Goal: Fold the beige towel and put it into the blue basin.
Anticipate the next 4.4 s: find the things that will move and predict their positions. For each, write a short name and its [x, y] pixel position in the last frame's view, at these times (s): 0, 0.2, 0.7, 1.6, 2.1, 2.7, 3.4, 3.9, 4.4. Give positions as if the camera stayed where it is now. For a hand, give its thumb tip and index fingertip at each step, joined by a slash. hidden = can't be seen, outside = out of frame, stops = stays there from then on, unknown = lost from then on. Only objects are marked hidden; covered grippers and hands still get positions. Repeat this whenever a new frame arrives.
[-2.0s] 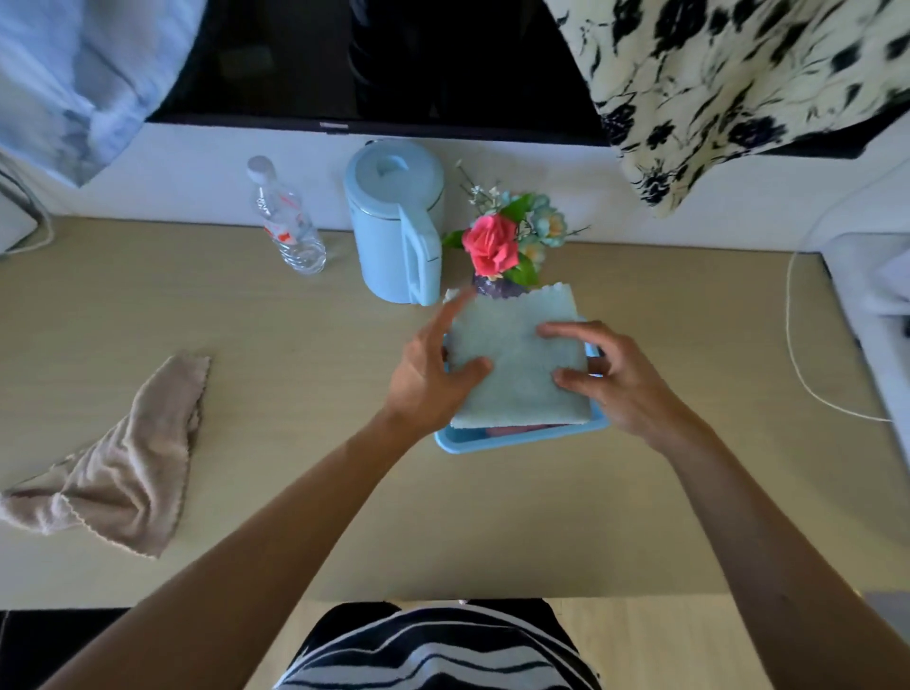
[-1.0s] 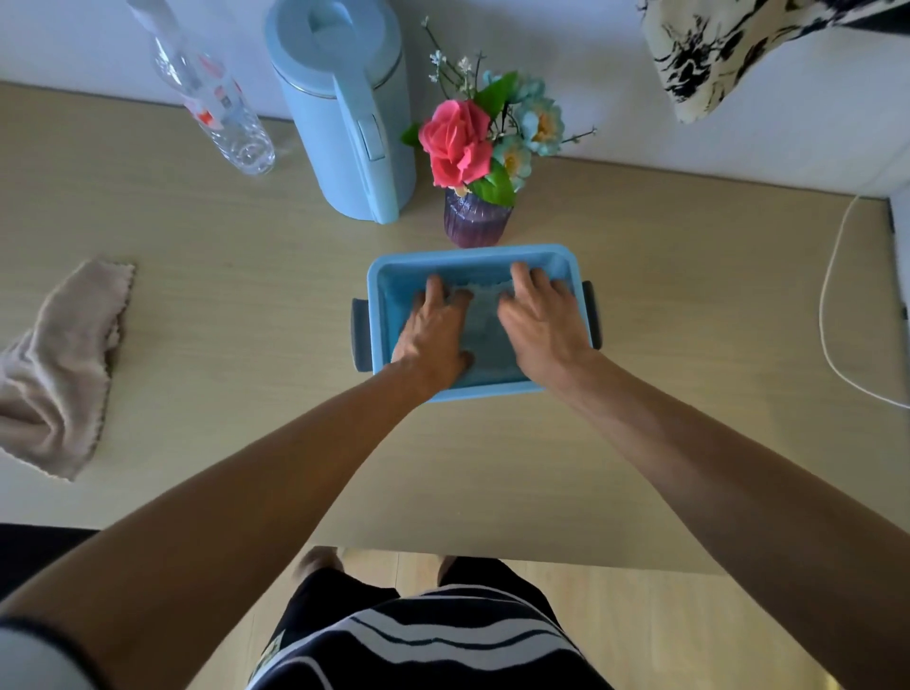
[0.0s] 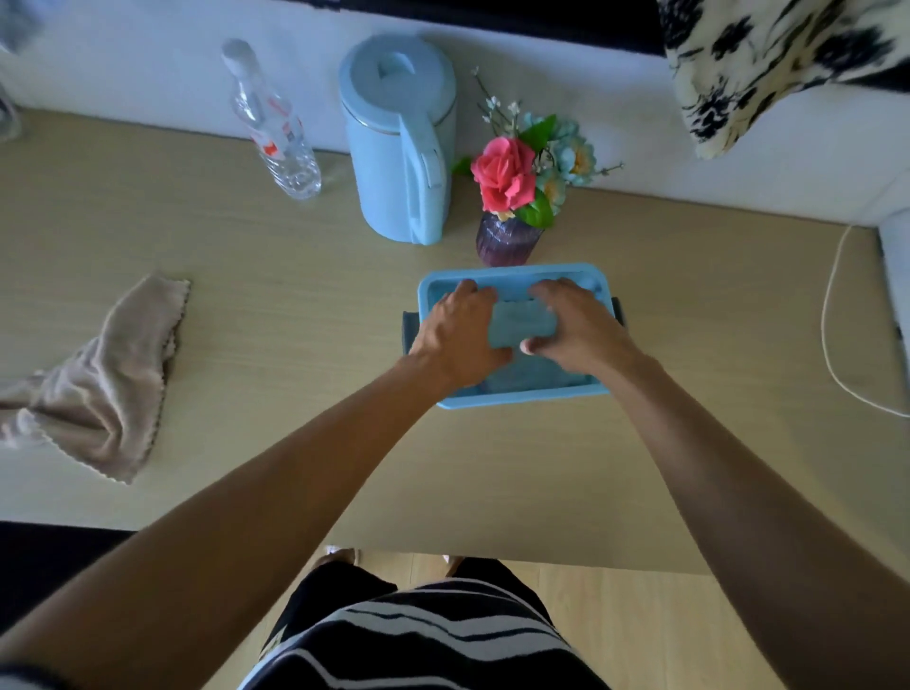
beige towel: [107, 384] [107, 384] [107, 384] [137, 415] [97, 416] [139, 367] [192, 295] [207, 297] [260, 429]
left hand: [512, 350]/[492, 303] [425, 316]/[403, 290] [173, 396]/[158, 375] outside/[14, 345] outside outside outside outside [108, 437]/[106, 441]
right hand: [521, 346]/[532, 297] [482, 316]/[504, 269] [189, 391]/[217, 317] [102, 405]/[128, 313] outside [146, 334]/[90, 328] [274, 239]/[274, 239] [281, 329]/[283, 327] [321, 445]/[320, 454]

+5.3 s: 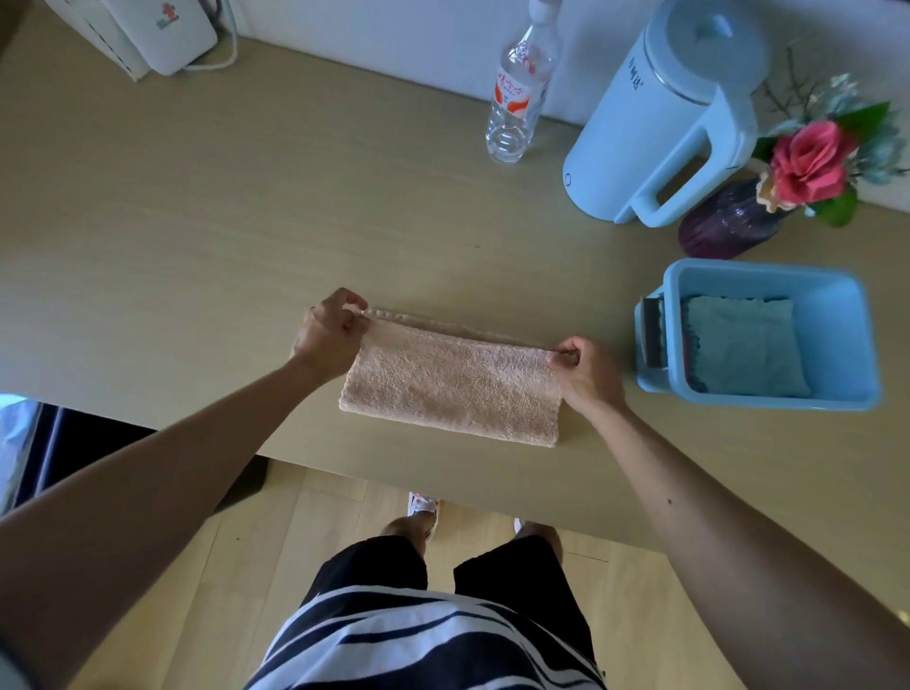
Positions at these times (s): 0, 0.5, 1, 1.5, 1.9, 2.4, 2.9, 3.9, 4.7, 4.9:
beige towel: [452, 380] [460, 379] [469, 361] [475, 357] [468, 351] [476, 375] [479, 369] [470, 368] [486, 382] [512, 342]
left hand: [360, 318]/[365, 311] [438, 379]/[442, 360] [460, 374]/[466, 315] [457, 393]/[454, 314] [461, 468]/[468, 425] [464, 422]/[473, 411] [442, 355]/[425, 373] [461, 399]/[454, 335] [473, 372]/[465, 360] [513, 355]/[501, 335]
right hand: [550, 354]/[552, 361] [516, 383]/[515, 370] [504, 441]/[518, 391] [490, 485]/[482, 437] [530, 437]/[522, 417] [496, 438]/[509, 431] [511, 354]/[530, 373] [478, 399]/[499, 348] [509, 412]/[550, 356] [534, 390]/[587, 328]

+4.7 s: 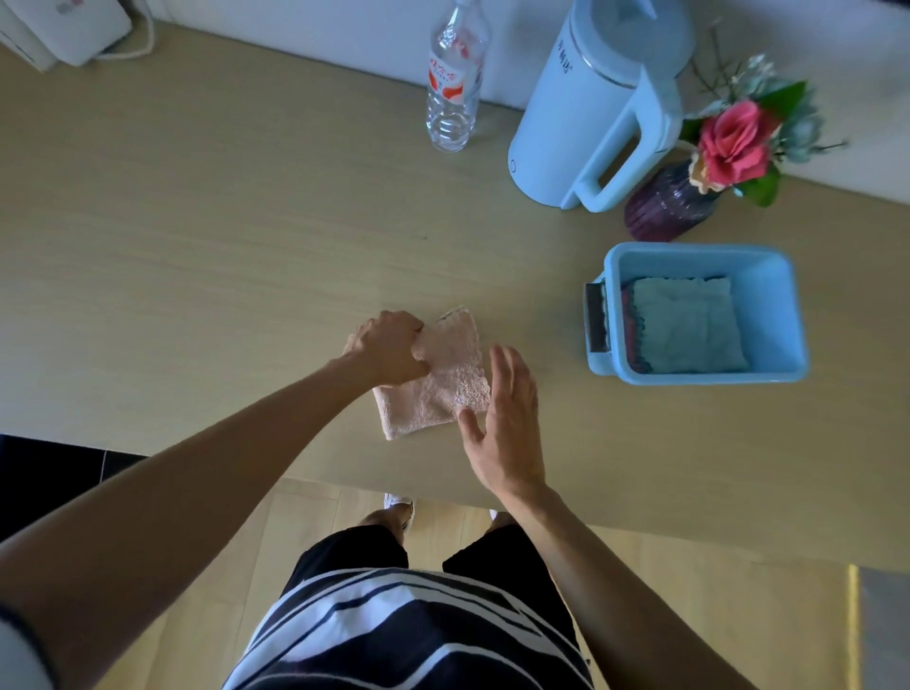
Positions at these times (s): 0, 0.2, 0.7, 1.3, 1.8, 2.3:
beige towel: [438, 376] [455, 336] [756, 289] [714, 314] [697, 319] [693, 324]
left hand: [425, 367]/[416, 355] [456, 349]/[444, 329] [730, 305]/[688, 212] [695, 350]/[688, 289] [689, 352]/[677, 296] [687, 359]/[680, 296]
right hand: [461, 405]/[498, 347] [477, 383]/[527, 318] [797, 328]/[854, 236] [760, 318]/[731, 297] [745, 325]/[735, 283] [736, 324]/[709, 296]

